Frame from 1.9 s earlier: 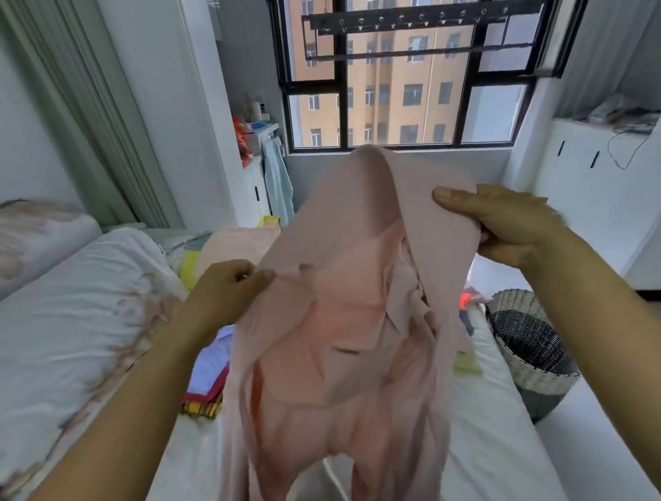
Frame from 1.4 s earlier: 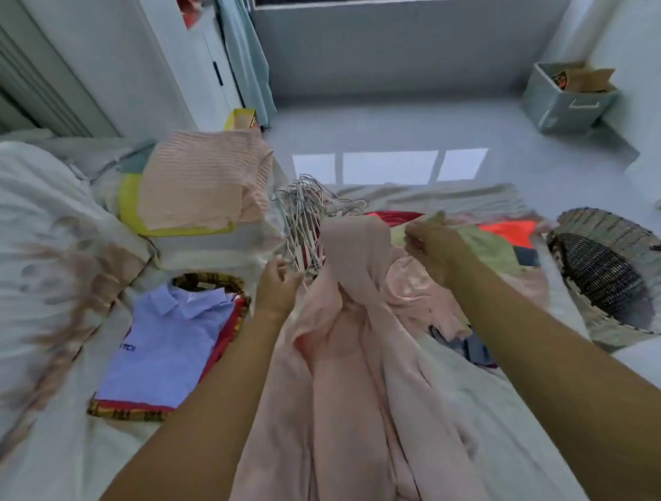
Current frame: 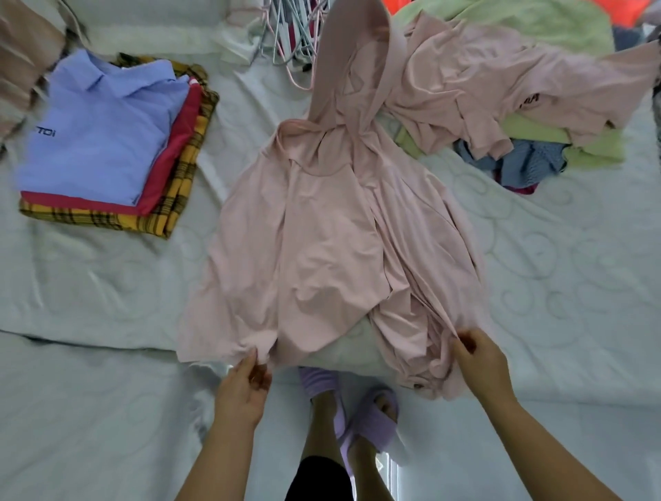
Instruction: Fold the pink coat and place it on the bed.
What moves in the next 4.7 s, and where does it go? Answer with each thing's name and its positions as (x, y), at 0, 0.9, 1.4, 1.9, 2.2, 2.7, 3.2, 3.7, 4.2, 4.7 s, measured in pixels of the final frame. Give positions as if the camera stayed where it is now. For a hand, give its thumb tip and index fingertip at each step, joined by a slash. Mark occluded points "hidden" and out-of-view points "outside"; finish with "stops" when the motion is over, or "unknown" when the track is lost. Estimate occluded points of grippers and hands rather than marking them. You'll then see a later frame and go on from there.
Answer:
left hand: (255, 351)/(255, 354) (292, 345)/(285, 352) (286, 334)/(276, 337) (317, 347)/(302, 347) (320, 355)/(321, 355) (359, 330)/(364, 332) (359, 325)/(363, 326) (358, 327)/(361, 336) (354, 332)/(363, 341) (337, 333)/(340, 351)
right hand: (449, 339)/(449, 344) (420, 369)/(410, 351) (370, 328)/(375, 335) (385, 320)/(382, 314) (375, 330)/(375, 330) (372, 338)/(367, 336) (368, 332)/(363, 329) (369, 329)/(367, 332) (363, 319)/(361, 321) (343, 350)/(347, 369)

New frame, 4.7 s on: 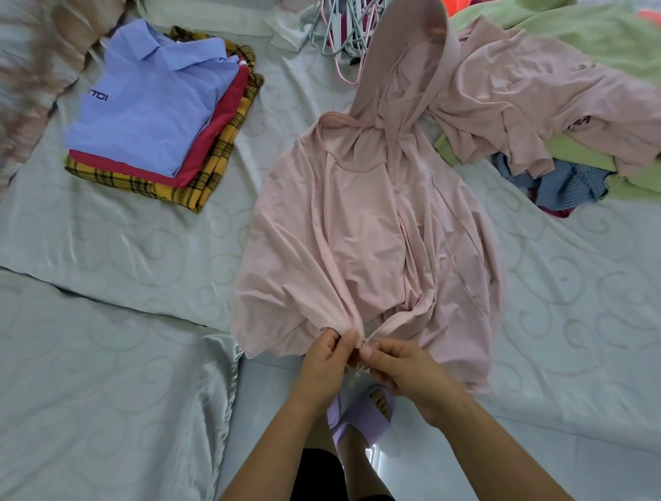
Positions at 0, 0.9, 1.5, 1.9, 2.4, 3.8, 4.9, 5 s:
pink hooded coat: (372, 227) (367, 243) (381, 236) (378, 221) (378, 218) (374, 251) (371, 242) (369, 253)
left hand: (354, 328)/(356, 346) (366, 284)/(360, 287) (398, 221)/(397, 228) (359, 257)/(345, 270) (398, 188)/(387, 194) (345, 193)/(334, 192) (298, 212)/(299, 217) (290, 236)/(285, 231)
right hand: (358, 346)/(360, 365) (368, 265)/(365, 280) (394, 196)/(388, 204) (409, 123)/(397, 128) (400, 145)/(399, 155) (430, 205)/(442, 208) (466, 217)/(470, 218) (457, 241)/(463, 243)

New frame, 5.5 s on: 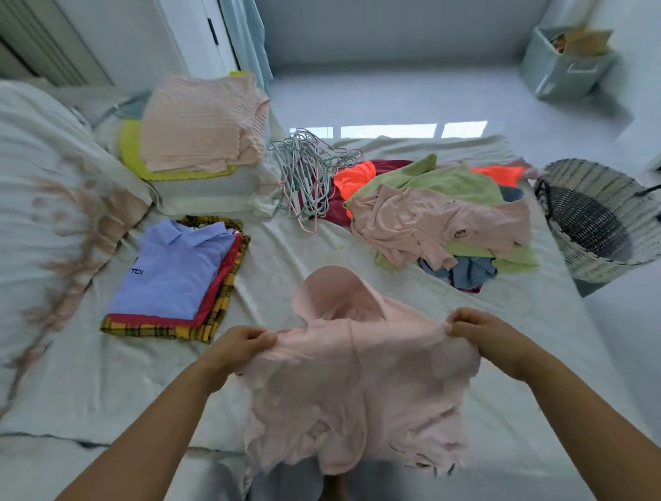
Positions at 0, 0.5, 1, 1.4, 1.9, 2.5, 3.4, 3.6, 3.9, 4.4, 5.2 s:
pink hooded coat: (356, 377) (391, 428) (431, 410) (433, 424) (347, 185) (347, 215) (353, 316) (351, 305) (355, 316) (359, 314) (359, 312)
left hand: (279, 336)/(277, 350) (192, 264)/(172, 294) (31, 127)/(54, 161) (6, 115)/(28, 175) (183, 1)/(183, 18) (248, 222)/(248, 235) (325, 321)/(306, 300) (306, 317)/(311, 292) (302, 359)/(315, 338) (306, 373)/(311, 364) (273, 306)/(267, 306)
right hand: (441, 330)/(446, 335) (516, 254)/(536, 275) outside outside outside (453, 214)/(461, 223) (378, 330)/(387, 309) (409, 328)/(393, 295) (424, 393)/(397, 336) (397, 371)/(399, 350) (343, 365)/(332, 343)

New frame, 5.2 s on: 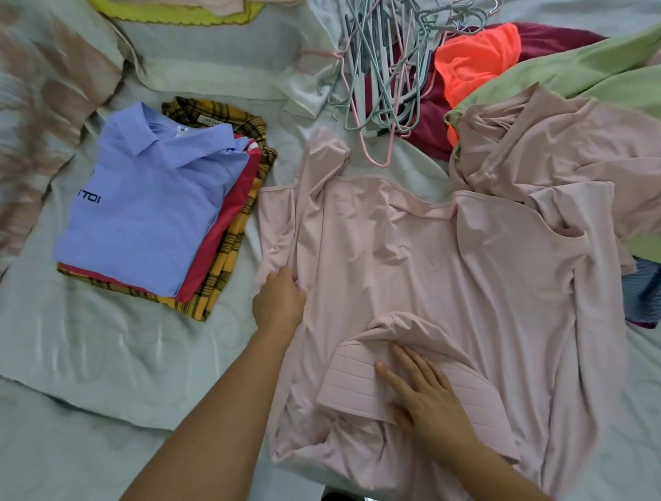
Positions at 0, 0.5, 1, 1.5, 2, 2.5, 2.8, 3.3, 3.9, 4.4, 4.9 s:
pink hooded coat: (434, 325) (436, 315) (448, 308) (441, 345) (448, 354) (435, 345) (438, 351) (444, 359) (442, 357) (446, 357) (447, 355)
left hand: (301, 284)/(292, 280) (328, 181)/(312, 170) (494, 315)/(488, 300) (319, 379)/(311, 367) (298, 374)/(299, 383) (234, 442)/(242, 432) (444, 427)/(422, 374) (465, 428)/(436, 382) (406, 408)/(398, 380) (325, 373)/(330, 385) (365, 349)/(353, 348)
right hand: (394, 401)/(381, 360) (388, 430)/(371, 365) (502, 305)/(461, 293) (519, 303)/(513, 298) (524, 270)/(527, 257) (473, 409)/(487, 389) (483, 386)/(487, 391) (548, 363)/(562, 361) (465, 406)/(447, 387) (452, 398)/(464, 378) (453, 418)/(471, 420)

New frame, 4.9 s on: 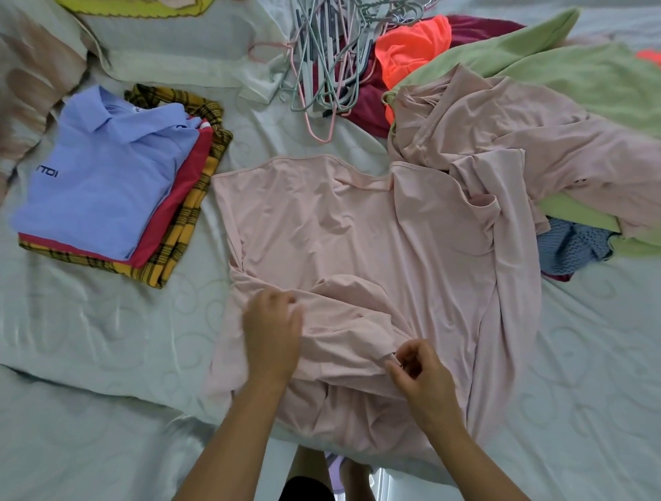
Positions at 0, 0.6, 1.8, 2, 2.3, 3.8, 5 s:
pink hooded coat: (377, 305) (374, 307) (355, 308) (354, 309) (345, 311) (326, 328) (323, 324)
left hand: (301, 301)/(293, 303) (332, 326)/(334, 308) (410, 246)/(437, 284) (444, 195)/(476, 223) (262, 176)/(274, 172) (146, 304)/(158, 289) (52, 272)/(48, 285)
right hand: (383, 362)/(396, 360) (389, 360)/(403, 356) (483, 290)/(477, 270) (465, 332)/(445, 307) (444, 309)/(450, 292) (481, 333)/(484, 331) (390, 386)/(423, 338)

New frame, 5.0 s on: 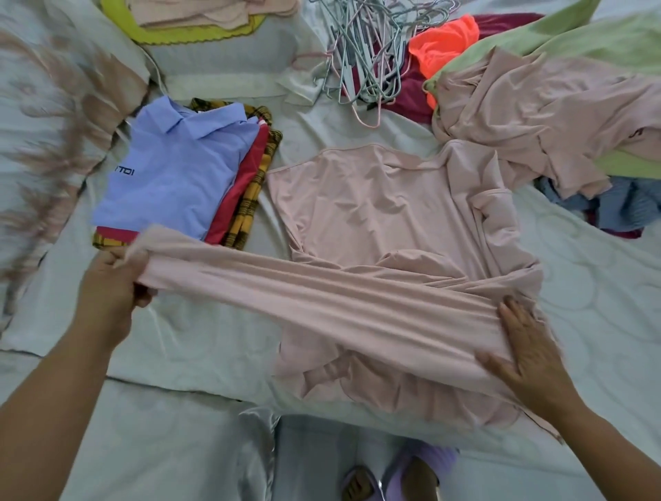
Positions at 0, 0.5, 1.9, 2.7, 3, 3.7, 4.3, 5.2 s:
pink hooded coat: (403, 284) (403, 288) (415, 265) (413, 256) (411, 273) (439, 263) (448, 261) (447, 279)
left hand: (142, 247)/(141, 258) (177, 247)/(186, 250) (406, 361)/(392, 328) (283, 193)/(270, 201) (285, 199)/(278, 200) (310, 325)/(302, 307) (403, 375)/(399, 349) (473, 325)/(468, 312)
right hand: (478, 346)/(498, 303) (464, 347)/(470, 310) (612, 149)/(611, 156) (492, 211)/(493, 210) (484, 201)/(479, 193) (429, 191)/(426, 195) (454, 154)/(450, 162) (570, 202)/(566, 209)

